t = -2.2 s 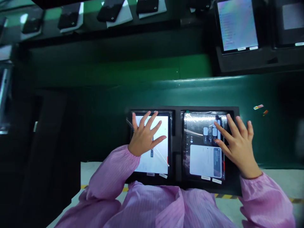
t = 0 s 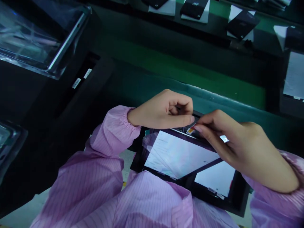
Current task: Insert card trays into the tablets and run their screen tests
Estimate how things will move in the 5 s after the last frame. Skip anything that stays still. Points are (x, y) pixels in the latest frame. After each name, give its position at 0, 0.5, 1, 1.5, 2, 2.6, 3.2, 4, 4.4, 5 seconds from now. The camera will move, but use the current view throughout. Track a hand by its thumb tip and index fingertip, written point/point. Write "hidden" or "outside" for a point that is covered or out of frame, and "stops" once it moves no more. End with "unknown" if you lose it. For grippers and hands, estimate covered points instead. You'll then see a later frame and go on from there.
tablet with protective film: (177, 154) (174, 150) (177, 149) (177, 147) (180, 141) (190, 121) (197, 111) stops
tablet with protective film: (217, 176) (217, 176) (217, 176) (217, 176) (217, 176) (217, 176) (222, 160) (252, 173) (250, 171) (256, 170)
white card tray with red tab: (191, 130) (188, 128) (187, 119) (186, 113) (185, 109) (193, 86) stops
dark card tray with orange tab: (274, 149) (274, 149) (274, 149) (274, 149) (274, 149) (267, 149) (268, 148) (276, 156) (282, 162) (284, 159)
left hand: (192, 122)/(184, 124) (191, 117)/(182, 120) (188, 114)/(171, 122) (189, 111)/(170, 120) (199, 102)/(195, 110) (216, 77)/(200, 84) (241, 137)/(230, 131) outside outside outside
right hand: (199, 131)/(200, 131) (192, 129)/(194, 132) (191, 125)/(190, 130) (190, 125)/(190, 131) outside (280, 150)/(282, 151) (287, 151)/(289, 154) unknown

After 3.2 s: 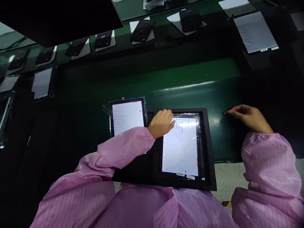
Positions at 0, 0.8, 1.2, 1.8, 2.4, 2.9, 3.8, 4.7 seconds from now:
tablet with protective film: (181, 146) (187, 145) (181, 145) (181, 142) (178, 135) (178, 135) (178, 131) (147, 125)
dark card tray with orange tab: (225, 113) (210, 118) (197, 123) (198, 120) (175, 115) (174, 116) (174, 103) hidden
left hand: (174, 120)/(170, 117) (182, 124)/(187, 132) (182, 125)/(178, 129) (183, 123)/(174, 122) (173, 112)/(166, 116) (172, 111)/(164, 116) (171, 94)/(167, 99) (126, 156)/(106, 135)

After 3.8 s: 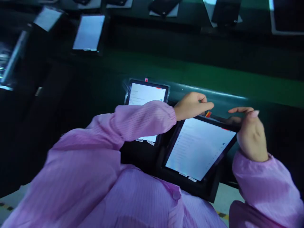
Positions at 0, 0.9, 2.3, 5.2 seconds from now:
tablet with protective film: (146, 104) (129, 108) (207, 54) (207, 54)
tablet with protective film: (199, 149) (169, 129) (198, 135) outside
dark card tray with orange tab: (208, 115) hidden (203, 97) (163, 154)
left hand: (212, 103)/(204, 107) (129, 142)/(117, 114) (176, 161)/(179, 133) (132, 145)/(138, 134)
right hand: (254, 108)/(230, 111) (140, 79)/(143, 81) (228, 106)/(228, 107) (163, 154)/(167, 156)

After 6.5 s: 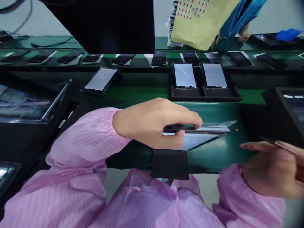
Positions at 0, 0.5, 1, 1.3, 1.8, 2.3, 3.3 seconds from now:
dark card tray with orange tab: (270, 141) (229, 124) (196, 121) (178, 119) (177, 120) (177, 102) (176, 109)
tablet with black flip cover: (192, 138) (190, 147) (181, 142) (171, 142) (168, 138) (177, 127) (169, 132)
left hand: (184, 130)/(196, 140) (194, 136)/(191, 142) (195, 124)/(185, 127) (178, 112)/(164, 119) (176, 109)/(162, 119) (176, 92)/(166, 101) (179, 97)/(166, 106)
right hand: (268, 149)/(272, 145) (239, 125)/(234, 122) unknown

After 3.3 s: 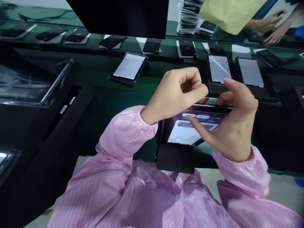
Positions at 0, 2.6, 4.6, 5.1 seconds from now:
tablet with black flip cover: (192, 127) (178, 85) (214, 76) (214, 76)
tablet with black flip cover: (129, 67) (135, 57) hidden hidden
left hand: (209, 87)/(194, 96) (121, 61)/(124, 60) (206, 117)/(221, 128) (205, 126)/(218, 133)
right hand: (188, 119)/(222, 80) (180, 100)/(179, 102) unknown

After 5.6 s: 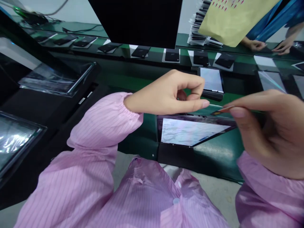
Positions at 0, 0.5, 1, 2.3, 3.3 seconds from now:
dark card tray with orange tab: (219, 112) (198, 107) (192, 111) (190, 101) (192, 106)
tablet with black flip cover: (191, 130) (182, 127) (180, 125) (181, 123) (182, 123)
left hand: (214, 103)/(186, 106) (196, 96)/(178, 106) (193, 94)/(177, 104) (191, 87)/(179, 95) (194, 89)/(179, 102)
right hand: (233, 111)/(223, 111) (204, 104)/(205, 110) (201, 109)/(202, 119) (181, 116)/(210, 72) (194, 105)/(200, 107)

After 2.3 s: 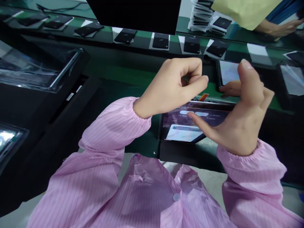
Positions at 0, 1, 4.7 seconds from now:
dark card tray with orange tab: (203, 98) (205, 104) (243, 156)
tablet with black flip cover: (192, 124) (194, 124) (209, 72)
left hand: (203, 80)/(190, 90) (210, 83)/(191, 99) (132, 120)/(125, 121)
right hand: (190, 115)/(238, 59) (209, 102)/(214, 105) (248, 158)/(246, 159)

